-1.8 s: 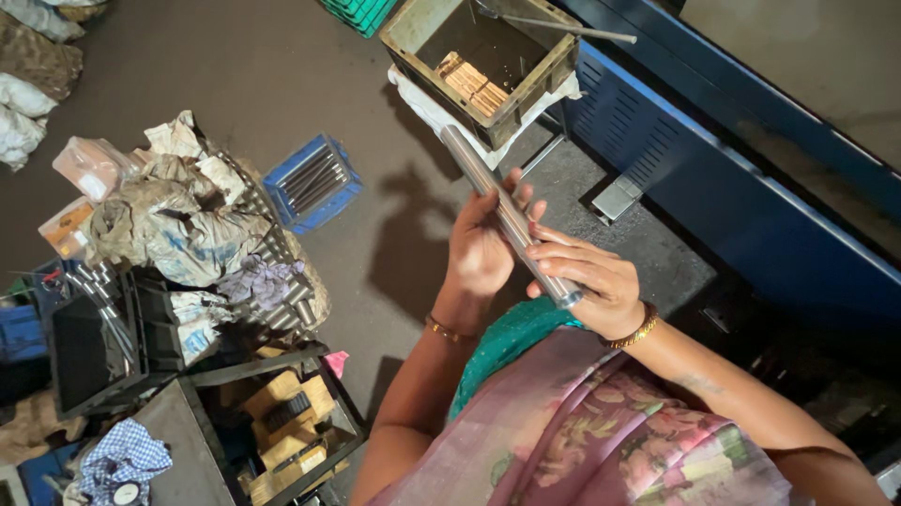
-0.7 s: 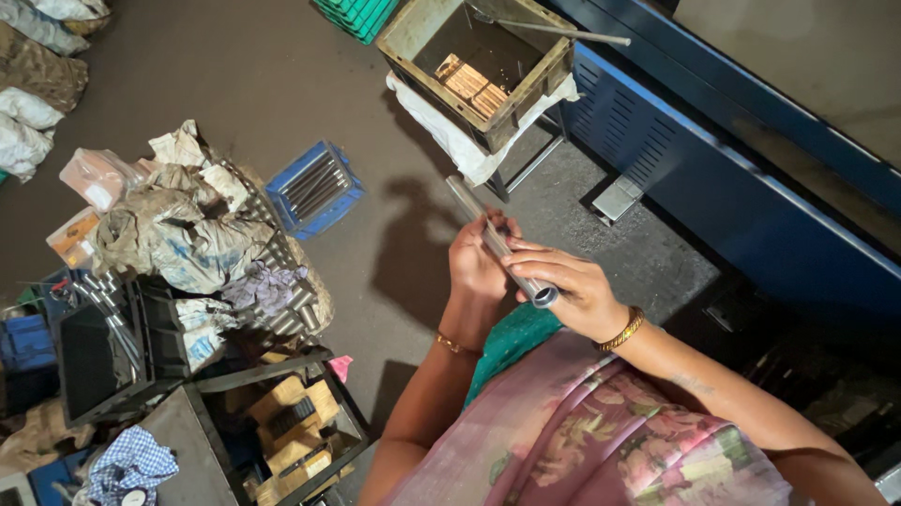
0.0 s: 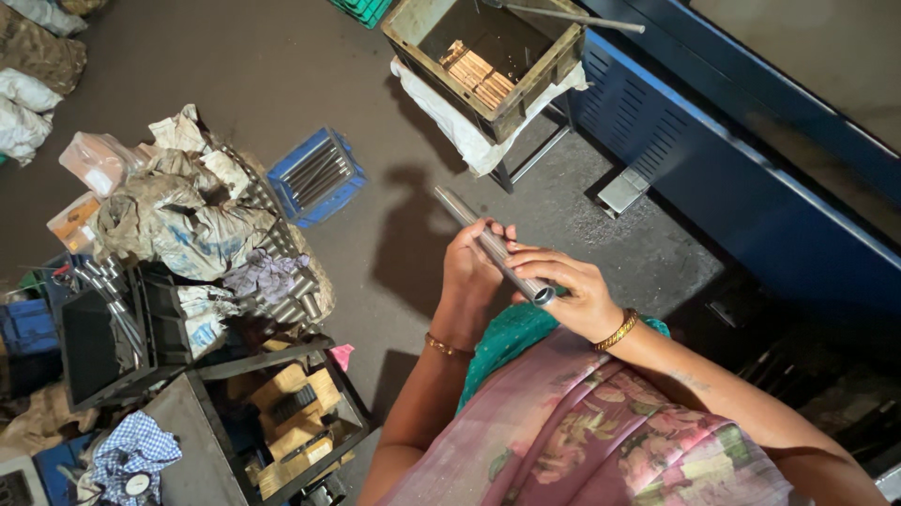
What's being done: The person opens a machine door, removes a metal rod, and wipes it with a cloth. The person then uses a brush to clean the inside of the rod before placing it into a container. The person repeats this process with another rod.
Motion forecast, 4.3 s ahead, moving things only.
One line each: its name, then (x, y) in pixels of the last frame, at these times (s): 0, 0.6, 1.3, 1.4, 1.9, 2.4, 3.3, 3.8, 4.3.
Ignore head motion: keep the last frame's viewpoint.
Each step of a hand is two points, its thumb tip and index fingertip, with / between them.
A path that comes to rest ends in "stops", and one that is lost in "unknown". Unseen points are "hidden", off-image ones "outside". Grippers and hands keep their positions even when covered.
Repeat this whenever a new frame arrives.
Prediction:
shiny hollow steel rod: (491, 245) (486, 241) (495, 231) (498, 232) (502, 233) (498, 231) (446, 77) outside outside
left hand: (482, 223)/(488, 225) (476, 219)/(487, 220) (491, 206)/(498, 211) (496, 206)/(500, 206) (503, 208)/(505, 204) (498, 207)/(499, 209) (448, 61)/(451, 70) outside outside
right hand: (519, 295)/(517, 273) (518, 296)/(517, 279) (517, 291)/(512, 274) (514, 293)/(511, 273) (516, 286)/(508, 269) (514, 287)/(509, 265) (466, 124)/(466, 94) (441, 17)/outside outside

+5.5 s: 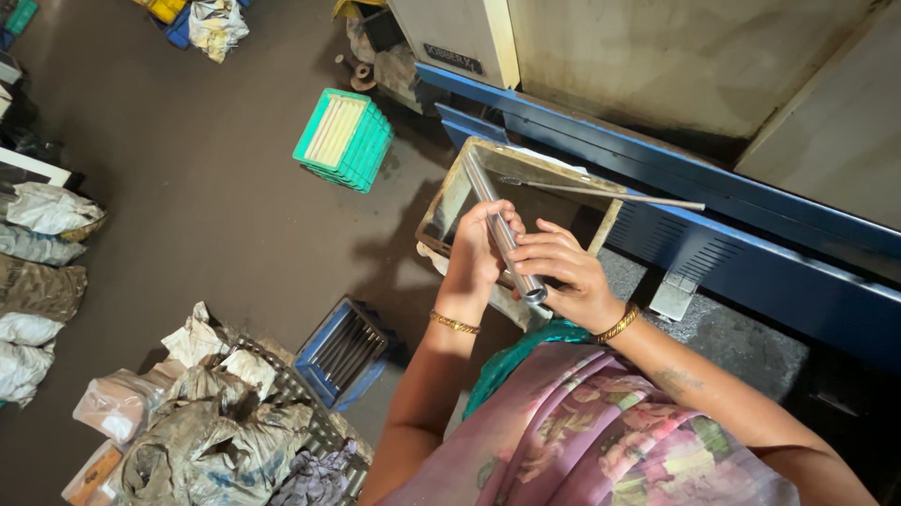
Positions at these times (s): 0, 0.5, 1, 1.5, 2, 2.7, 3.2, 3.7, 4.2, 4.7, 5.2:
shiny hollow steel rod: (501, 228) (492, 248) (489, 253) (493, 254) (495, 253) (487, 247) (451, 276) (435, 259) (425, 218) (393, 214) (404, 207)
long-handled bore brush: (602, 194) (602, 194) (602, 194) (602, 194) (602, 194) (602, 194) (604, 201) (613, 215) (689, 239) (662, 232) (665, 247)
left hand: (497, 202)/(503, 209) (486, 230)/(490, 231) (484, 235)/(489, 235) (489, 234)/(495, 233) (490, 233)/(495, 226) (485, 228)/(487, 227) (449, 261)/(451, 262) (428, 243)/(428, 244) (416, 202)/(415, 207) (386, 205)/(387, 208) (408, 196)/(389, 197)
right hand: (519, 290)/(517, 268) (516, 301)/(520, 273) (512, 307)/(515, 279) (508, 312)/(510, 283) (514, 308)/(506, 288) (514, 305)/(505, 289) (574, 223)/(578, 200) (634, 223)/(630, 216) (750, 267)/(737, 250) (791, 276)/(771, 251) (748, 282)/(721, 251)

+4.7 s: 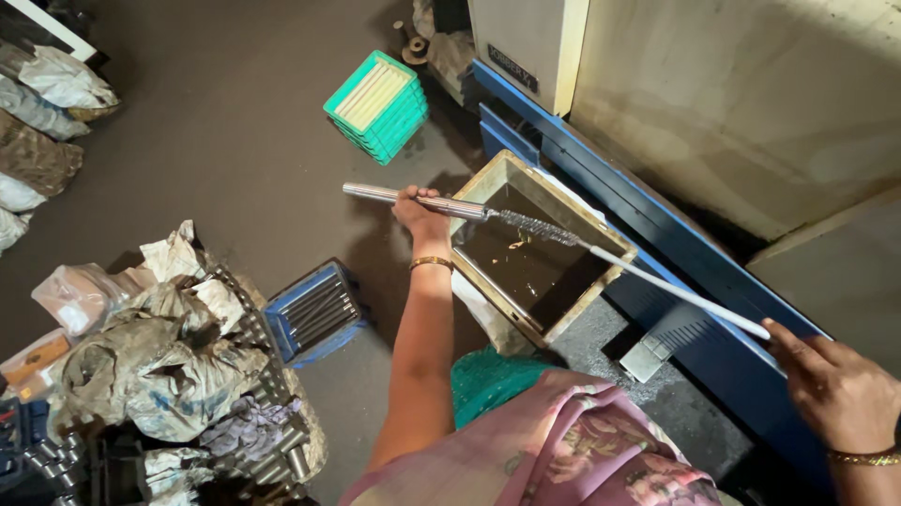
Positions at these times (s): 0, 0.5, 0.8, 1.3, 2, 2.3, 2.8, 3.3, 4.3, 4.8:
shiny hollow steel rod: (417, 201) (430, 196) (456, 194) (454, 199) (453, 205) (459, 211) (458, 215) (465, 223) (448, 225) (441, 218)
long-handled bore brush: (662, 284) (659, 298) (594, 281) (571, 280) (603, 314) (571, 283) (564, 280) (574, 302) (592, 304) (596, 314)
left hand: (413, 190)/(413, 194) (438, 188)/(418, 184) (461, 185)/(444, 181) (458, 190)/(444, 186) (459, 198)/(444, 193) (464, 199)/(450, 196) (463, 206)/(449, 203) (464, 212)/(443, 196) (454, 215)/(438, 212) (441, 207)/(430, 206)
right hand: (781, 352)/(770, 324) (741, 348)/(723, 312) (646, 323)/(631, 292) (635, 333)/(629, 309) (660, 366)/(652, 339) (627, 331)/(621, 305) (624, 330)/(618, 306) (619, 340)/(609, 320) (641, 341)/(626, 313) (641, 354)/(627, 334)

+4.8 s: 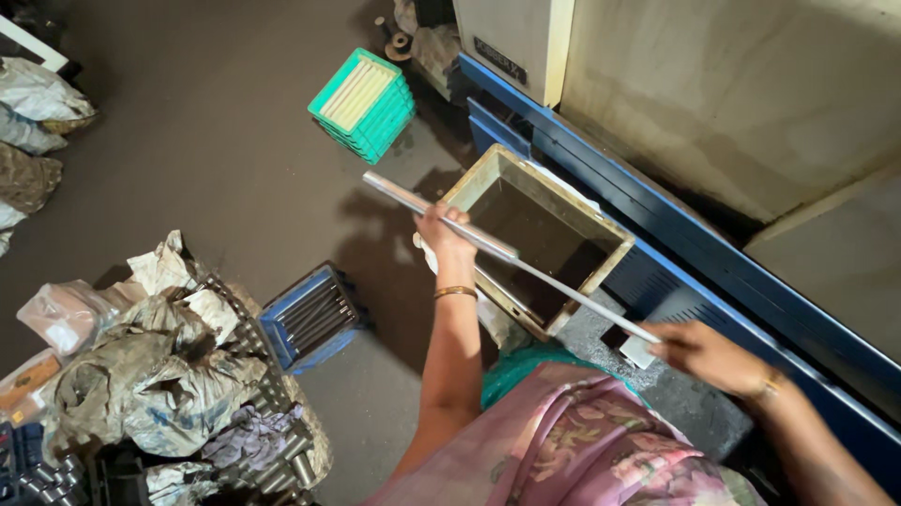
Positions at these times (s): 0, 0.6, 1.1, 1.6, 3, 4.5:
shiny hollow steel rod: (439, 216) (433, 222) (433, 222) (423, 211) (449, 233) (458, 223)
long-handled bore brush: (598, 309) (653, 311) (639, 306) (679, 308) (604, 263) (589, 257)
left hand: (438, 205)/(427, 205) (428, 208)/(421, 210) (436, 211)/(425, 212) (414, 203)/(416, 207) (442, 216)/(442, 216) (458, 209)/(444, 211)
right hand: (645, 348)/(631, 328) (725, 348)/(684, 308) (711, 342)/(674, 308) (774, 358)/(760, 331) (631, 286)/(618, 265) (544, 289)/(525, 272)

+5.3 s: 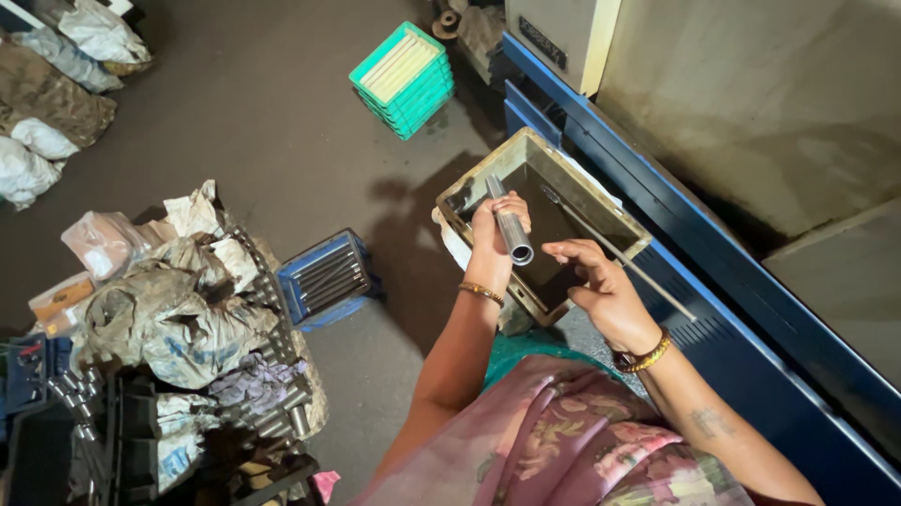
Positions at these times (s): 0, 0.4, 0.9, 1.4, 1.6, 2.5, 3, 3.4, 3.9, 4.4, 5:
shiny hollow steel rod: (507, 219) (515, 228) (514, 243) (538, 272) (535, 292) (689, 418) outside outside (799, 486) (804, 465) outside
left hand: (503, 200)/(507, 195) (507, 211)/(503, 215) (512, 222)/(511, 224) (530, 255)/(526, 258) (534, 272)/(531, 267) (699, 401)/(697, 402) (819, 499)/(824, 495) (815, 492)/(818, 489) (810, 466)/(807, 469) (811, 448)/(798, 437) outside
right hand: (574, 302)/(548, 254) (584, 308)/(542, 258) (592, 335)/(549, 292) (625, 373)/(583, 336) (632, 403)/(594, 366) outside outside outside outside outside outside

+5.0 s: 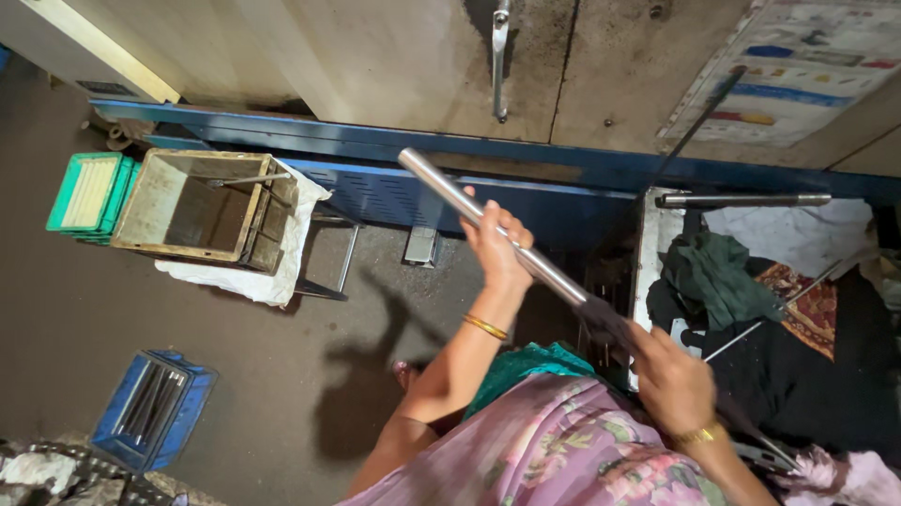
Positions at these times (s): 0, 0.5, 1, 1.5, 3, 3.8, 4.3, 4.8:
shiny hollow steel rod: (493, 228) (485, 220) (508, 224) (413, 204) (357, 270) (243, 247) (274, 196) (241, 202)
dark cloth-wrapped cleaning stick: (608, 326) (602, 327) (609, 309) (694, 329) hidden hidden hidden hidden
left hand: (491, 203)/(468, 189) (485, 197)/(458, 178) (510, 199)/(480, 180) (396, 180)/(391, 180) (337, 247)/(343, 238) (243, 241)/(230, 236) (239, 284)/(233, 278) (238, 324)/(239, 325)
right hand: (638, 353)/(631, 324) (643, 380)/(645, 346) (625, 336)/(626, 306) (804, 409)/(800, 380) (668, 314)/(701, 294) (288, 273)/(294, 266) (296, 219)/(307, 212) (261, 211)/(266, 197)

